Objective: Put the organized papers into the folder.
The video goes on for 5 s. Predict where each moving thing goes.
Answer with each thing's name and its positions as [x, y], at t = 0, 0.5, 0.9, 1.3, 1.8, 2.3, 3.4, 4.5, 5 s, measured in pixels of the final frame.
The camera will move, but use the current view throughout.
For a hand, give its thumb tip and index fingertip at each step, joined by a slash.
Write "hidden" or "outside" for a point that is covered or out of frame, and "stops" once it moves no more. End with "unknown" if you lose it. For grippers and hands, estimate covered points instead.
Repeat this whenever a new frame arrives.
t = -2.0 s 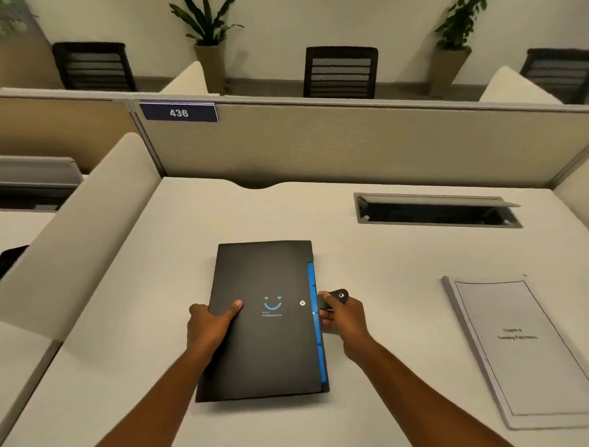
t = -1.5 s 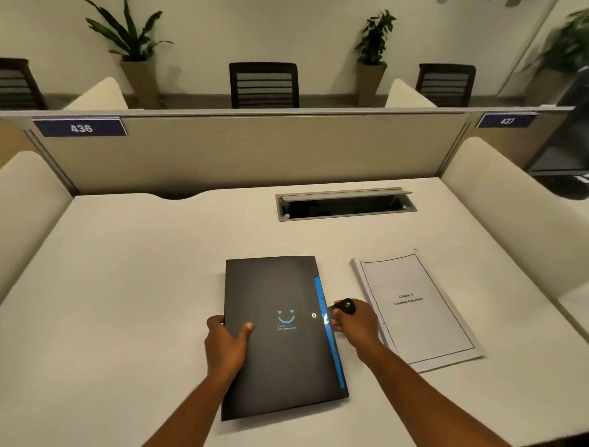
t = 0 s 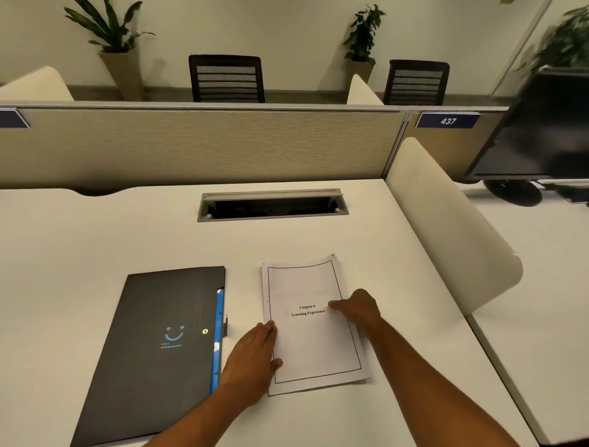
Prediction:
black folder with blue smiley: [159, 348] [159, 348] [159, 348] [159, 348] [159, 348] [156, 348] [158, 345] [168, 340] [178, 339]
stack of white printed papers: [310, 322] [308, 321] [308, 311] [312, 271] [305, 285] [291, 302] [276, 325] [223, 308] [203, 321]
left hand: [281, 353]/[271, 318] [280, 354]/[271, 319] [275, 324]/[256, 298] [264, 279]/[269, 269] [259, 304]/[262, 295] [214, 317]/[220, 315] [199, 348]/[208, 314] [179, 318]/[184, 293] [189, 318]/[190, 292]
right hand: [330, 303]/[348, 308] [326, 314]/[331, 304] [331, 311]/[332, 294] [337, 280]/[344, 270] [320, 304]/[327, 295] [313, 320]/[314, 310] [300, 339]/[299, 323] [244, 311]/[253, 301] [206, 331]/[218, 319]

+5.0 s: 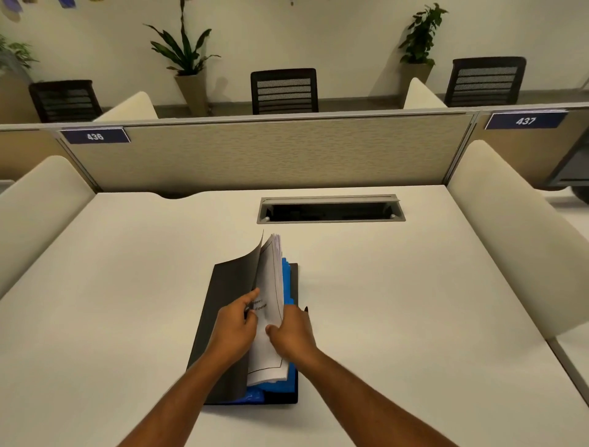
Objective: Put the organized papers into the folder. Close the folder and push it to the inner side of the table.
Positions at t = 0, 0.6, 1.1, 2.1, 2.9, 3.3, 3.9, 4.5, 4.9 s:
black folder with blue smiley: [244, 327] [242, 325] [243, 323] [252, 319] [251, 319] [251, 320] [252, 320] [235, 329] [196, 300]
stack of white printed papers: [265, 313] [266, 314] [285, 319] hidden hidden hidden hidden hidden hidden
left hand: [254, 309]/[255, 286] [255, 308]/[258, 285] [285, 323]/[279, 296] [276, 339]/[275, 312] [281, 352]/[272, 313] [281, 353]/[272, 314] [280, 351]/[270, 313] [212, 328]/[201, 320] [181, 302]/[175, 289]
right hand: [268, 323]/[278, 313] [259, 324]/[262, 323] [300, 304]/[309, 294] [294, 307]/[298, 305] [289, 309]/[297, 306] [290, 308]/[306, 307] [290, 306]/[311, 306] [282, 319]/[297, 321] [254, 300]/[269, 292]

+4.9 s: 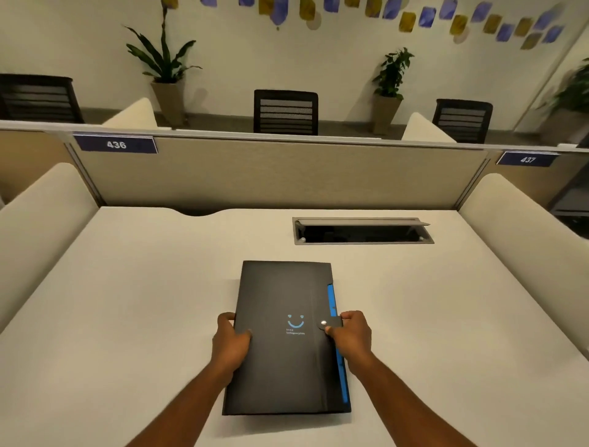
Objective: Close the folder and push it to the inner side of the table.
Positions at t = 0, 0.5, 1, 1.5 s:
black folder with blue smiley: [287, 332] [246, 276] [249, 247] [249, 245]
left hand: [249, 333]/[237, 319] [228, 285]/[208, 267] [234, 256]/[211, 236] [226, 270]/[215, 246]
right hand: [327, 327]/[341, 318] [285, 275]/[293, 262] [281, 246]/[289, 238] [273, 253]/[287, 242]

